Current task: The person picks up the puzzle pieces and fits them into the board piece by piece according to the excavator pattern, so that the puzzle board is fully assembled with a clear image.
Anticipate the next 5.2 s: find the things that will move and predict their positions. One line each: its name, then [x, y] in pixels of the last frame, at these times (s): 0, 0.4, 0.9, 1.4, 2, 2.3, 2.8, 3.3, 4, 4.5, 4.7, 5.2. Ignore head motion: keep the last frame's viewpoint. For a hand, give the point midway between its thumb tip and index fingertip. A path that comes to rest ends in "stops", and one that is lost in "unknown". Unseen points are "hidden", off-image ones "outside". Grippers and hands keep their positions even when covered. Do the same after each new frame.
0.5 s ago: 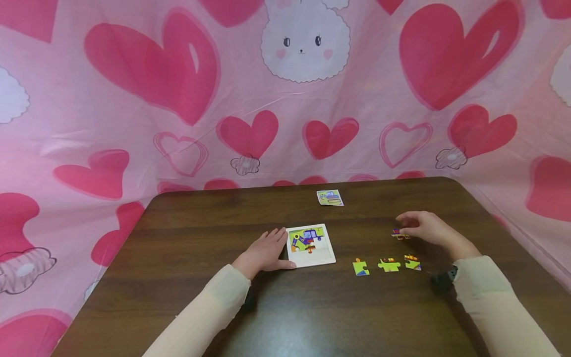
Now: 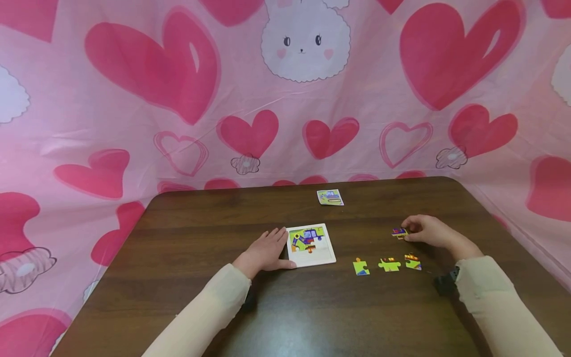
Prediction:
purple and red puzzle piece: [400, 233] [400, 234] [394, 231] [376, 228] [346, 231] [336, 235] [322, 241] stops
right hand: [406, 236] [407, 237] [402, 235] [384, 231] [353, 236] [342, 239] [326, 246] [322, 249] [322, 250] [322, 250] [323, 248] [331, 248]

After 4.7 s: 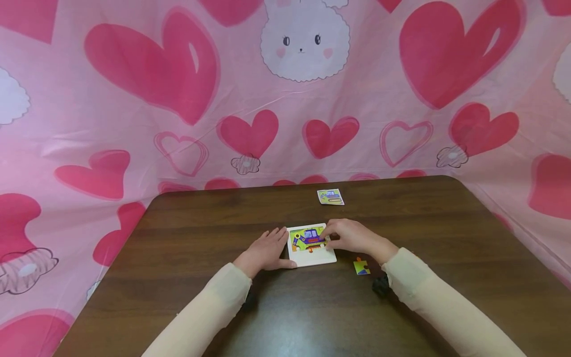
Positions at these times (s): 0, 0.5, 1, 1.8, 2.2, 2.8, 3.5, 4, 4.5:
green puzzle piece with blue corner: [360, 267] [360, 267] [360, 267] [360, 267] [361, 267] [356, 257] [341, 251] [316, 253] [300, 256]
right hand: [323, 247] [332, 248] [346, 256] [365, 272] [366, 273] [362, 263] [345, 257] [320, 258] [304, 262]

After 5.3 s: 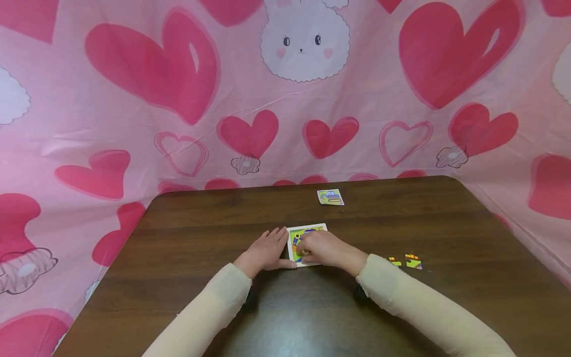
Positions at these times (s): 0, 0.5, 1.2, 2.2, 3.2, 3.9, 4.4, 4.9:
green puzzle piece with side tab: [394, 262] [394, 262] [394, 262] [394, 262] [394, 262] [390, 265] [389, 264] [377, 255]
right hand: [300, 264] [300, 266] [298, 267] [334, 245] [383, 256] [396, 271] [395, 269] [383, 259]

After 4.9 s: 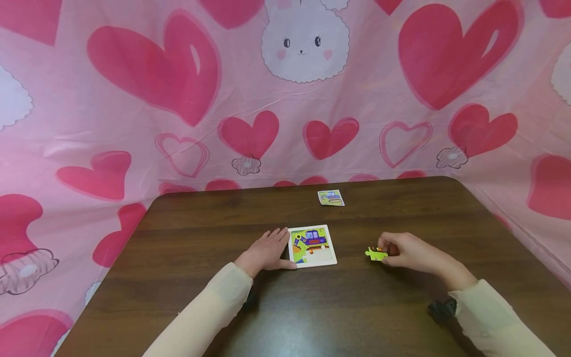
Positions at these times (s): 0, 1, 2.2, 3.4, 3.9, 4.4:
green puzzle piece with side tab: [377, 255] [334, 249] [311, 255] stops
right hand: [384, 259] [339, 254] [313, 260] [315, 257] [343, 243] [373, 237]

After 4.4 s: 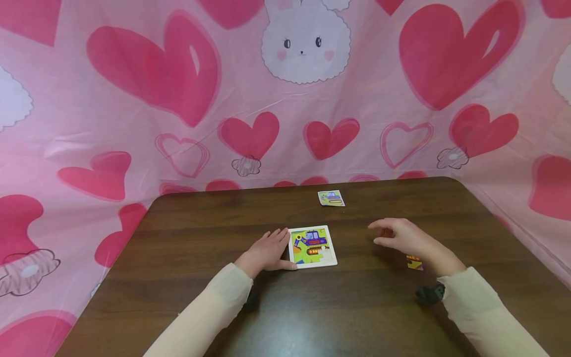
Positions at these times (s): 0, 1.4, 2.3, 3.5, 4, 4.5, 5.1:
green puzzle piece with orange track end: [414, 263] [414, 263] [399, 244] [345, 243] [330, 252] [326, 254] [326, 255]
right hand: [374, 238] [420, 270] [404, 251] [351, 248] [333, 257] [326, 262] [325, 262]

